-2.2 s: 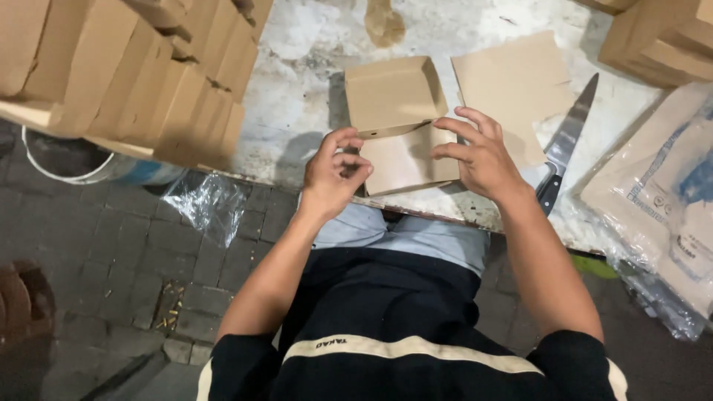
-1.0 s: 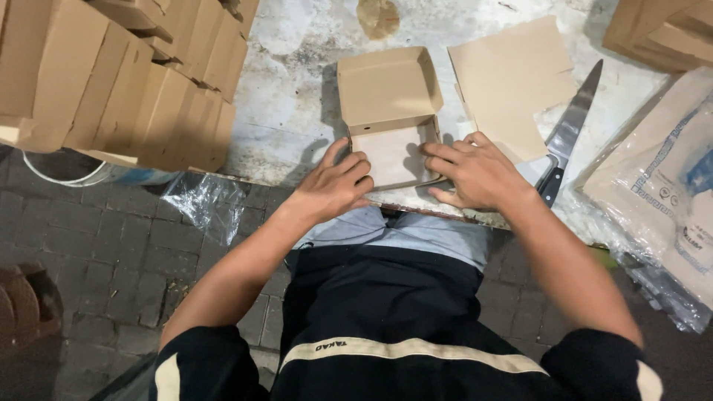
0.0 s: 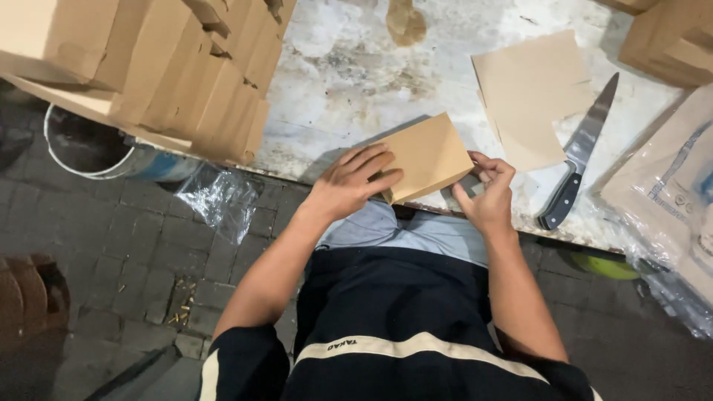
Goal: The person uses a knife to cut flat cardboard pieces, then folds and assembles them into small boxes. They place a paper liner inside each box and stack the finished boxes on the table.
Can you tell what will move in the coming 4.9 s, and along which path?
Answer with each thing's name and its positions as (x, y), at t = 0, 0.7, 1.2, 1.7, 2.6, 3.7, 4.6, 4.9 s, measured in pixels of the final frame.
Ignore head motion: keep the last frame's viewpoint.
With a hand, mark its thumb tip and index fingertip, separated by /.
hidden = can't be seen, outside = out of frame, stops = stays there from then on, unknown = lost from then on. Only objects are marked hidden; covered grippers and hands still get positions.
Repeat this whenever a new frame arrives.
small brown cardboard box: (423, 158) (411, 145) (410, 104) outside outside outside outside hidden
small brown cardboard box: hidden outside outside outside outside (548, 187) (427, 146) (402, 109)
left hand: (386, 177)/(401, 174) (412, 194)/(427, 171) (408, 144)/(428, 132) outside outside (512, 225)/(540, 192) (384, 127)/(367, 88) (363, 100)/(346, 74)
right hand: (453, 182)/(486, 167) (461, 183)/(466, 154) (482, 199)/(491, 181) (475, 182)/(475, 175) (482, 171)/(480, 161) (555, 224)/(616, 174) (441, 215)/(478, 168) (503, 169)/(531, 142)

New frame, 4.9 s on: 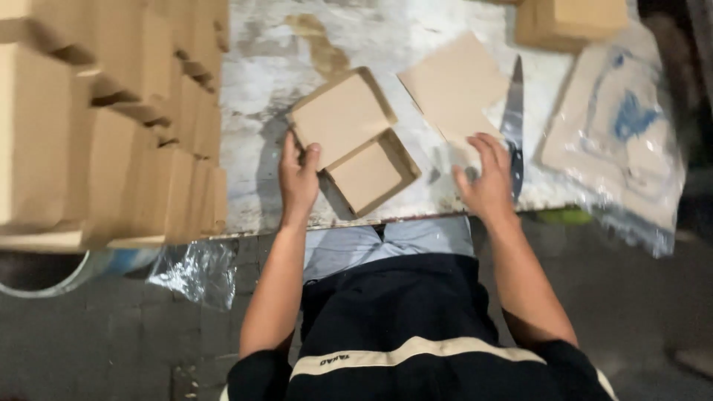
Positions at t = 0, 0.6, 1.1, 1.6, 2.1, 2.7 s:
small brown cardboard box: (352, 140) (379, 136) (383, 121) (383, 121) (379, 133) (355, 139)
glossy paper liner sheet: (451, 111) (460, 103) (444, 147) (387, 164) (390, 164) (376, 170)
left hand: (315, 143)/(291, 124) (336, 131)/(302, 119) (405, 146)/(395, 124) (365, 190)/(361, 171) (384, 191)/(370, 187) (376, 191)/(363, 173)
right hand: (455, 168)/(470, 139) (500, 139)/(502, 132) (533, 137)/(497, 129) (431, 141)/(440, 124) (426, 156)/(419, 142) (459, 183)/(460, 153)

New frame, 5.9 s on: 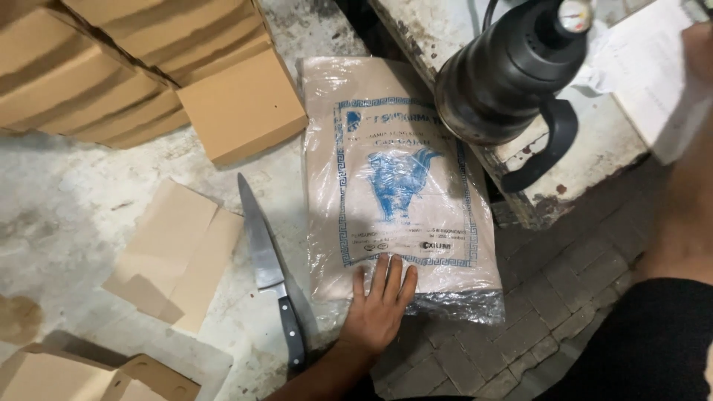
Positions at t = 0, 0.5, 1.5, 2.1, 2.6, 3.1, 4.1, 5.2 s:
glossy paper liner sheet: (143, 392) (143, 392) (143, 392) (143, 392) hidden hidden hidden (156, 379)
glossy paper liner sheet: (173, 252) (173, 252) (182, 254) (174, 256) (175, 346) (135, 391) outside outside
left hand: (399, 301)/(413, 267) (406, 349)/(420, 318) outside outside outside outside outside outside

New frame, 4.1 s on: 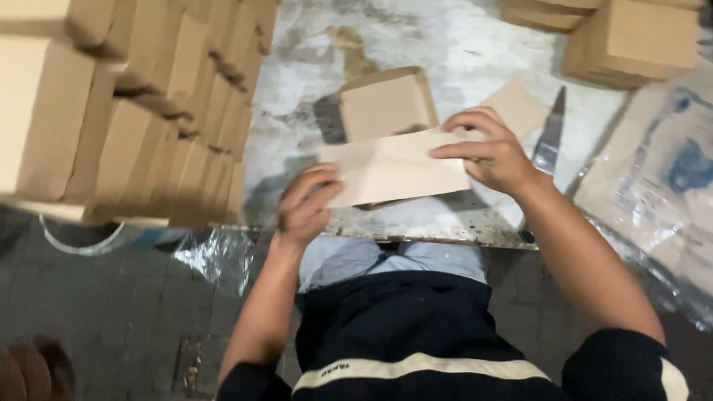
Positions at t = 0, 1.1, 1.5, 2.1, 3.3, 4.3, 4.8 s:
small brown cardboard box: outside outside outside outside outside outside (347, 16)
small brown cardboard box: (387, 117) (399, 141) (485, 120) (435, 186) (388, 133) (395, 92) (397, 116)
glossy paper liner sheet: hidden (411, 175) (460, 161) hidden hidden hidden hidden
glossy paper liner sheet: (396, 167) (327, 174) (345, 179) (339, 167) stops
left hand: (333, 196)/(342, 189) (309, 210)/(314, 206) (364, 201)/(352, 161) (402, 201)/(426, 193) (376, 162)/(365, 125) (372, 111)/(386, 87) (336, 36)/outside
right hand: (445, 156)/(434, 156) (458, 187)/(452, 184) (493, 202)/(489, 192) (466, 211)/(496, 180) (413, 141)/(407, 116) outside (396, 49)/outside

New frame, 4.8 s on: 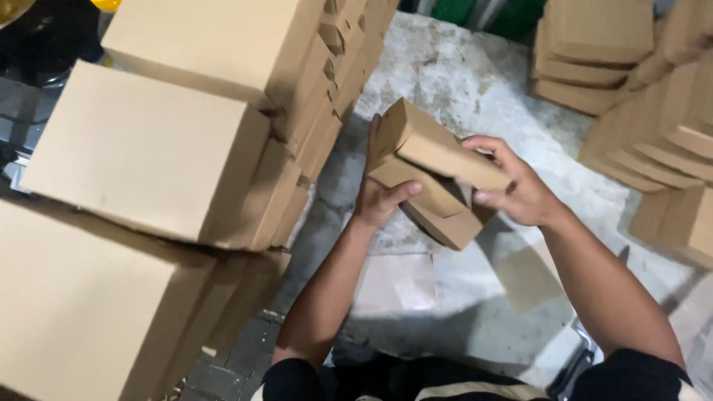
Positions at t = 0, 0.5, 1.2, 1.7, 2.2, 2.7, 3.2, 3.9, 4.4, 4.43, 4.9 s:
small brown cardboard box: (435, 162) (445, 246) (436, 176) (432, 113) (420, 18) (421, 12) (411, 35) stops
small brown cardboard box: (451, 228) (451, 228) (451, 228) (451, 228) (452, 205) (453, 198) (448, 185) (437, 209) (443, 33) (440, 25) (420, 12)
left hand: (420, 185)/(371, 115) (419, 267)/(401, 174) (415, 188)/(392, 130) (441, 138)/(403, 95) (440, 254)/(466, 217) (428, 215)/(467, 198) (446, 220)/(469, 182) (428, 263)/(440, 220) (386, 208)/(362, 177) stops
right hand: (475, 202)/(469, 143) (498, 271)/(482, 192) (451, 245)/(450, 185) (445, 175)/(446, 117) (426, 63)/(431, 16) (411, 61)/outside (472, 109)/(497, 71) (465, 226)/(486, 199) (474, 53)/(485, 53) (469, 45)/(480, 46) (474, 18)/(483, 15)

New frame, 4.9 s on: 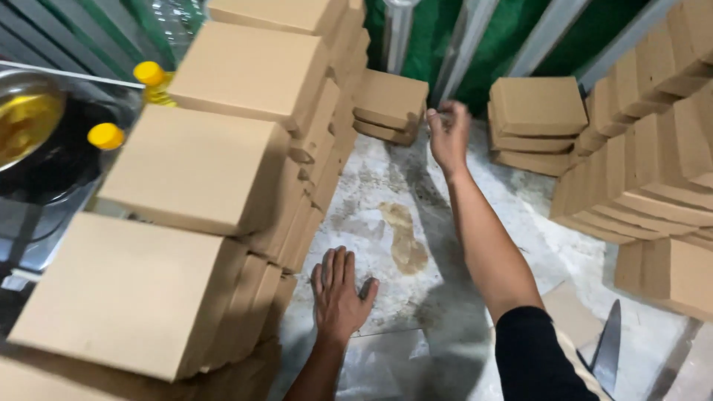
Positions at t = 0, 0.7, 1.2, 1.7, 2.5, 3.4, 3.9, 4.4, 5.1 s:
small brown cardboard box: (537, 106) (532, 114) (477, 211) (472, 333) (476, 321) (473, 313) stops
glossy paper liner sheet: (384, 359) (384, 359) (384, 359) (384, 359) (384, 359) (372, 393) outside (486, 370) (464, 339)
left hand: (376, 282)/(350, 254) (378, 289)/(352, 262) (380, 300)/(355, 266) (450, 370)/(460, 322) (448, 249)/(447, 251) outside outside outside (463, 397)/(451, 373)
right hand: (433, 112)/(441, 108) (495, 135)/(523, 103) (460, 250)/(463, 213) outside/(478, 350) (515, 397)/(524, 374) outside outside (548, 390)/(578, 377) (524, 356)/(519, 352)

